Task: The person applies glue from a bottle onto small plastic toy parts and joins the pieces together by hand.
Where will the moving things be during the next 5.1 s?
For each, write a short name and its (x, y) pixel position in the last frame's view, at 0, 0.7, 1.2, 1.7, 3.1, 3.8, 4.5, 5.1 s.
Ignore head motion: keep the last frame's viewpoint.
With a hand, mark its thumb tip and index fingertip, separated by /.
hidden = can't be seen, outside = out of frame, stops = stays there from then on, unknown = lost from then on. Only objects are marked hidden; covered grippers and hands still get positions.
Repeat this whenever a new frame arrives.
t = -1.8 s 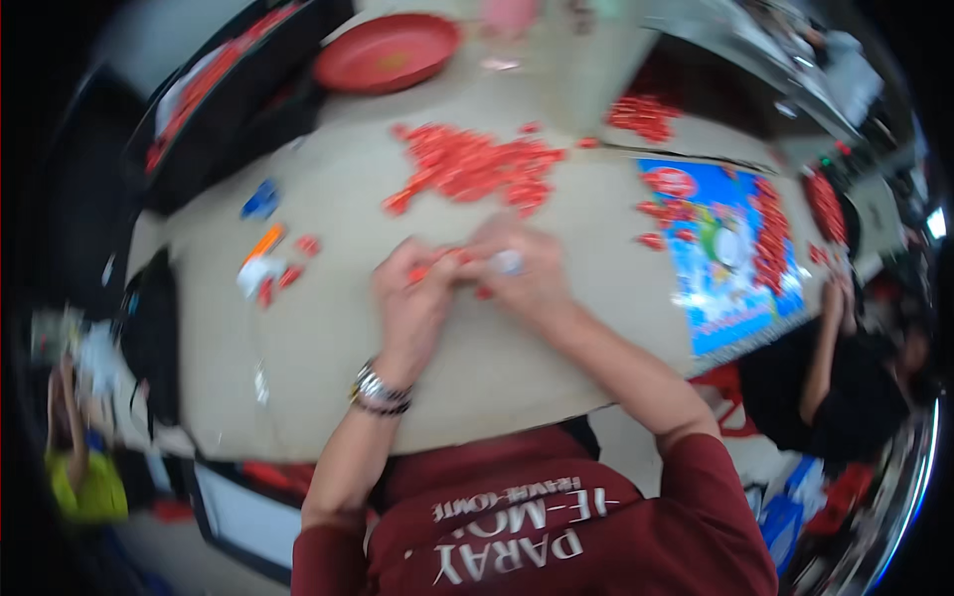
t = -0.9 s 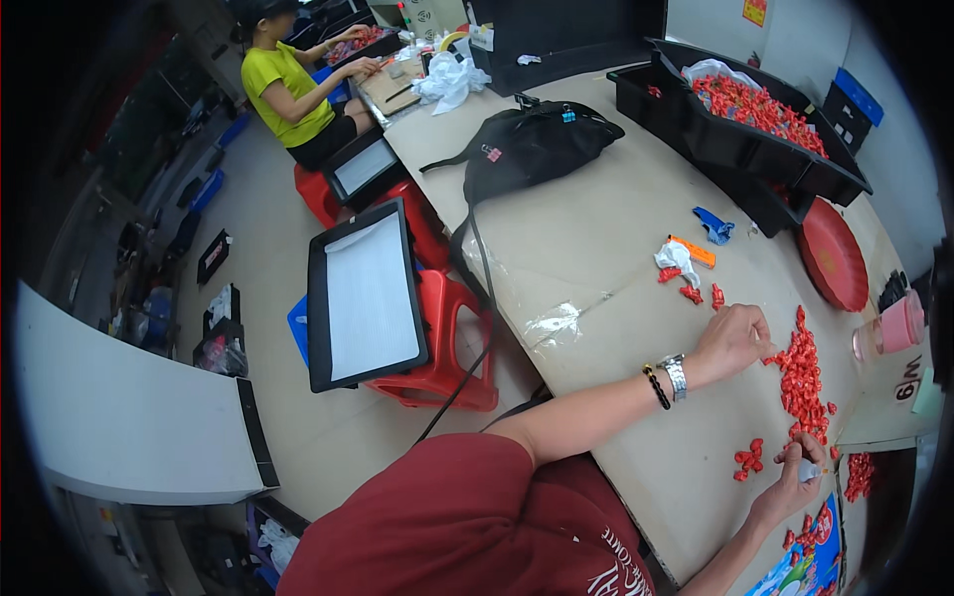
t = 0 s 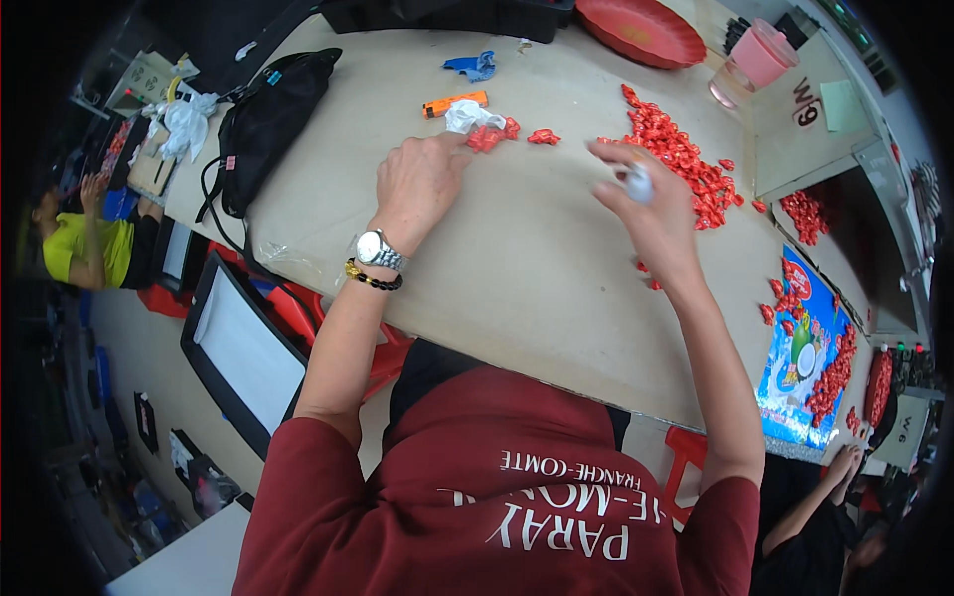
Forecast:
small white glue bottle with orange tip: (638, 183) (531, 145) (490, 205) (581, 343) (799, 268) (726, 210) (730, 233) (728, 257)
crumpled white tissue: (471, 116) (440, 96) (426, 95) (500, 88) stops
handful of small red plastic parts: hidden hidden hidden (437, 102) (593, 231) (617, 225) (603, 237) (611, 250)
small red plastic toy body: hidden hidden hidden hidden hidden (654, 192) (644, 197) (651, 216)
small red assembled toy: (544, 137) hidden hidden (615, 311) hidden hidden hidden hidden
left hand: (461, 159)/(457, 141) (419, 110)/(421, 95) (402, 104)/(405, 79) (485, 93)/(489, 68) (620, 180)/(642, 209) (643, 179)/(668, 192) (632, 182)/(653, 195) (637, 197)/(659, 216)
right hand: (605, 188)/(599, 152) (518, 157)/(501, 131) (490, 221)/(487, 202) (591, 341)/(589, 326) (789, 259)/(799, 248) (704, 214)/(725, 175) (721, 231)/(740, 221) (727, 260)/(743, 252)

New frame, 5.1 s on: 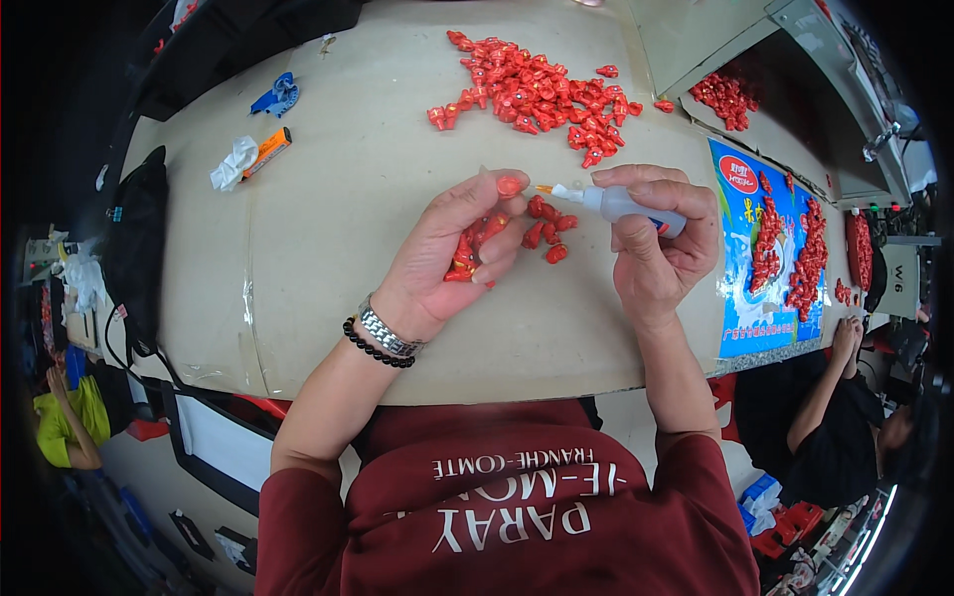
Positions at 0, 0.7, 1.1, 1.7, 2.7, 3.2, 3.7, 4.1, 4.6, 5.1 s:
small white glue bottle with orange tip: (623, 206) (601, 210) (602, 211) (608, 214) (602, 215) (600, 219) (611, 217) (606, 216) (606, 215) (649, 189)
right hand: (623, 210)/(642, 193) (598, 221)/(614, 202) (596, 222)/(615, 200) (604, 217)/(616, 204) (594, 228)/(613, 208) (593, 225)/(608, 204) (610, 222)/(624, 209) (604, 220)/(618, 207) (603, 220)/(616, 204) (651, 198)/(679, 177)

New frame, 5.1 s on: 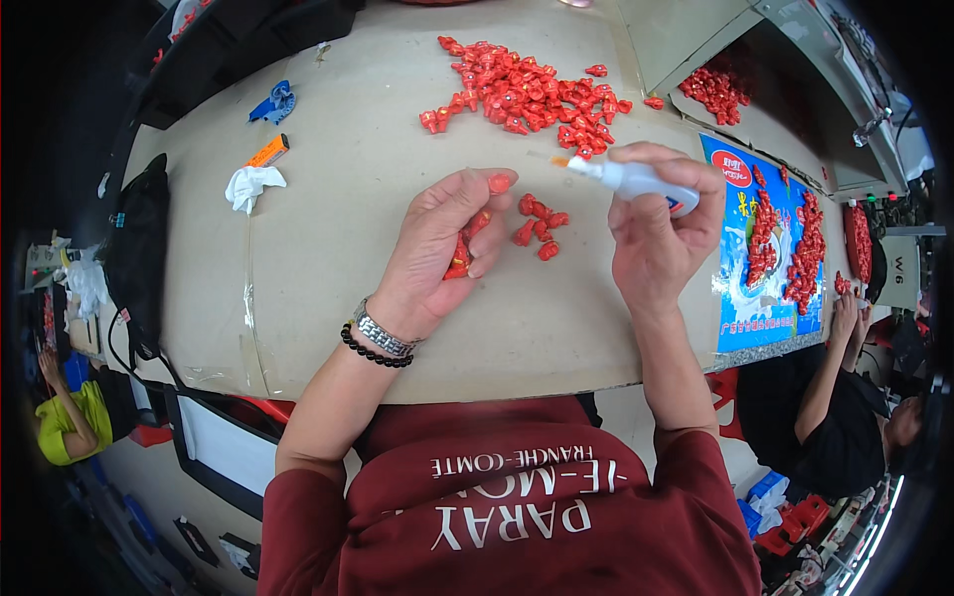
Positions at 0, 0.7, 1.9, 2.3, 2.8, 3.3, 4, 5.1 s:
small white glue bottle with orange tip: (634, 182) (625, 148) (576, 152) (567, 163) (566, 170) (559, 176) (541, 182) (564, 216)
handful of small red plastic parts: (464, 249) (439, 231) (433, 200) (440, 206) (457, 220) (453, 226) (426, 214) (455, 216)
small red plastic toy body: (499, 183) (464, 155) (480, 170) (487, 178) (501, 197) (494, 200) (474, 185) (497, 195)
small red plastic toy head: hidden hidden (515, 161) (510, 176) (518, 194) (495, 200) (468, 191) (515, 197)
left hand: (474, 170)/(511, 181) (441, 151)/(473, 144) (478, 177)/(476, 170) (486, 186)/(483, 183) (499, 199)/(488, 204) (492, 202)/(481, 208) (467, 191)/(457, 191) (484, 193)/(484, 208)
right hand: (637, 191)/(663, 169) (588, 168)/(592, 154) (523, 154)/(519, 153) (518, 166)/(517, 174) (521, 183)/(536, 190) (513, 192)/(524, 195) (501, 185)/(512, 195) (508, 206)/(520, 205)

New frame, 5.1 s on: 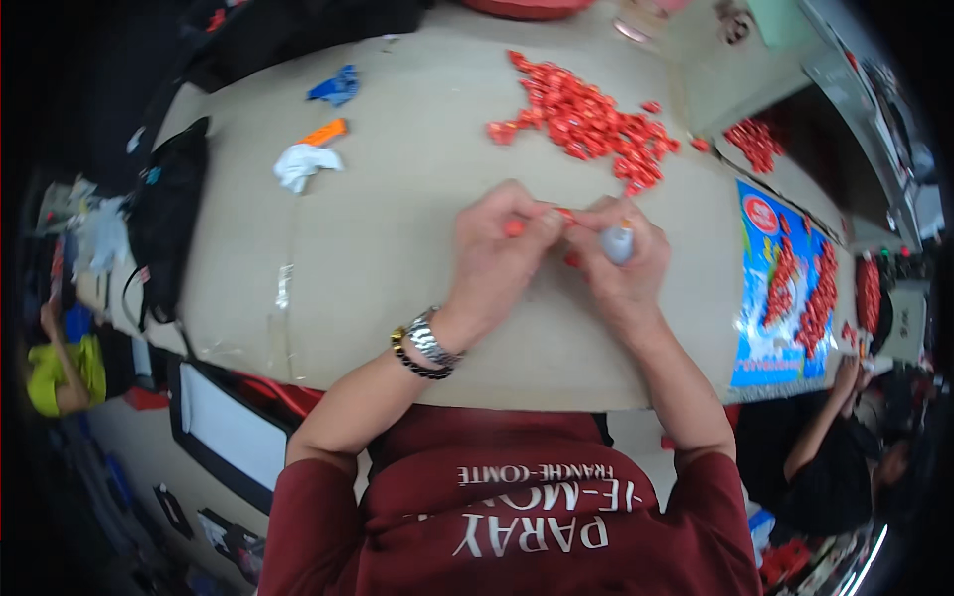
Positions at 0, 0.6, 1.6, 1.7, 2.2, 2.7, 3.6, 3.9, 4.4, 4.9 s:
small white glue bottle with orange tip: (617, 243) (640, 221) (564, 223) (560, 226) (595, 212) (643, 193) (647, 228) stops
handful of small red plastic parts: (514, 228) hidden (494, 260) (498, 262) (505, 265) (495, 251) (514, 262) stops
small red plastic toy body: (560, 215) hidden (431, 157) stops
small red plastic toy head: (569, 218) hidden (442, 151) stops
small red plastic toy body: hidden hidden hidden hidden (549, 202) (537, 185) (547, 196) stops
left hand: (546, 210)/(543, 225) (425, 138)/(411, 122) (509, 188)/(530, 202) (514, 192)/(533, 205) (540, 205)/(560, 200) (516, 185)/(544, 168) (516, 179)/(556, 210) stops
right hand: (567, 226)/(578, 226) (598, 206)/(598, 189) (548, 224)/(564, 212) (556, 219)/(570, 213) (562, 219)/(587, 190) (626, 211)/(633, 166) (641, 227)/(655, 211) (630, 231)/(643, 215) (631, 227)/(642, 212) (639, 227)/(651, 215)

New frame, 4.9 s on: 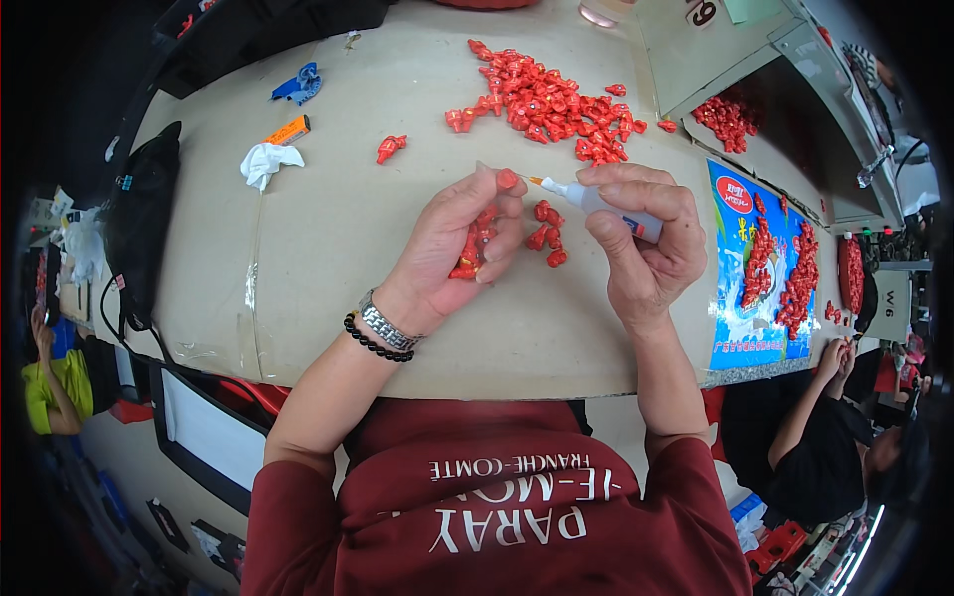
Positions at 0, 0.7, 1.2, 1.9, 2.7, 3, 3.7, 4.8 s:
small white glue bottle with orange tip: (602, 206) (600, 205) (606, 209) (608, 208) (611, 203) (609, 203) (610, 208) (559, 202)
handful of small red plastic parts: (474, 247) (467, 253) (465, 253) (463, 244) (461, 249) (461, 251) (458, 255) (430, 214)
small red plastic toy body: (507, 180) (511, 180) (508, 177) (501, 174) (504, 176) (503, 178) (498, 175) (451, 134)
left hand: (477, 164)/(514, 192) (493, 178)/(513, 183) (492, 176)/(512, 167) (480, 166)/(505, 160) (486, 173)/(511, 164) (486, 174)/(508, 160) (486, 175)/(499, 151) (431, 137)/(462, 117)
right hand: (597, 204)/(608, 190) (580, 215)/(605, 196) (599, 206)/(612, 195) (585, 214)/(615, 196) (608, 203)/(624, 189) (602, 204)/(619, 189) (596, 212)/(618, 192) (551, 212)/(557, 206)

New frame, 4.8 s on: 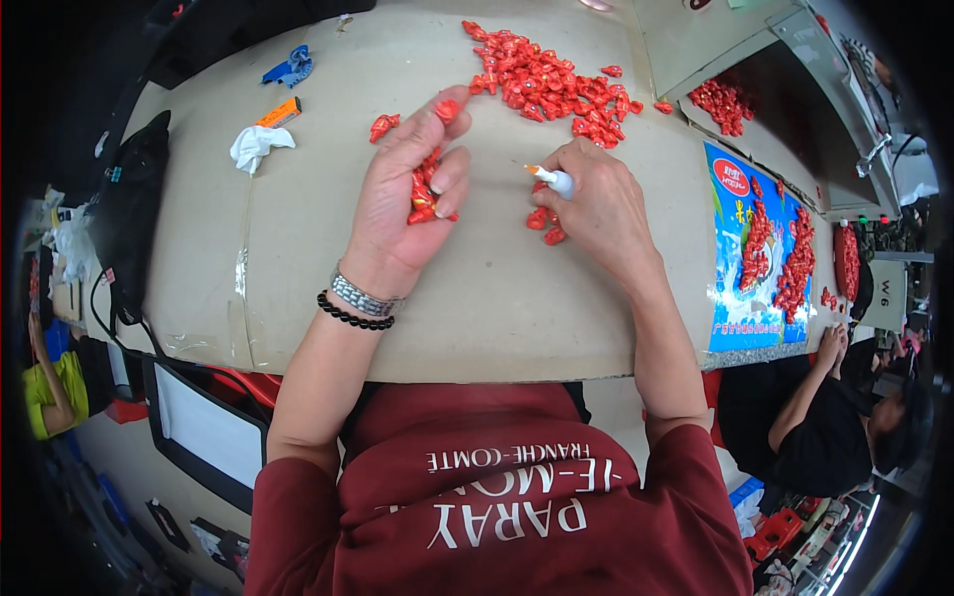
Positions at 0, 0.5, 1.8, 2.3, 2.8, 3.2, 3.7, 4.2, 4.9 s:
small white glue bottle with orange tip: (556, 180) (623, 182) (597, 225) (600, 199) (597, 192) (587, 197) (595, 185) (687, 136) (770, 249)
handful of small red plastic parts: (425, 191) (464, 236) (469, 187) (464, 184) hidden hidden hidden (390, 120) hidden
small red plastic toy body: (383, 127) (383, 127) (383, 127) (383, 127) (383, 127) (383, 127) (383, 127) (447, 142) (538, 173)
small red plastic toy head: (394, 121) (394, 121) (394, 121) (394, 121) (394, 121) (394, 121) (394, 121) (455, 142) (541, 181)
small red plastic toy body: (446, 110) (511, 155) (518, 171) (512, 165) (516, 167) (514, 178) (524, 166) (611, 184) (727, 222)
small red plastic toy head: hidden (561, 154) (543, 180) (539, 168) (535, 168) (531, 179) (538, 167) (653, 195) (732, 224)
left hand: (426, 113)/(457, 93) (492, 146)/(516, 140) (521, 177)/(532, 153) (515, 173)/(516, 144) (516, 166)/(519, 170) (511, 179)/(503, 188) (519, 169)/(514, 173) (438, 120)/(404, 113) (533, 148)/(513, 152)
right hand: (548, 190)/(553, 184) (557, 165)/(578, 153) (538, 186)/(560, 179) (536, 175)/(553, 166) (538, 175)/(551, 174) (525, 182)/(543, 187) (534, 175)/(547, 173) (638, 129)/(643, 134) (751, 235)/(754, 228)

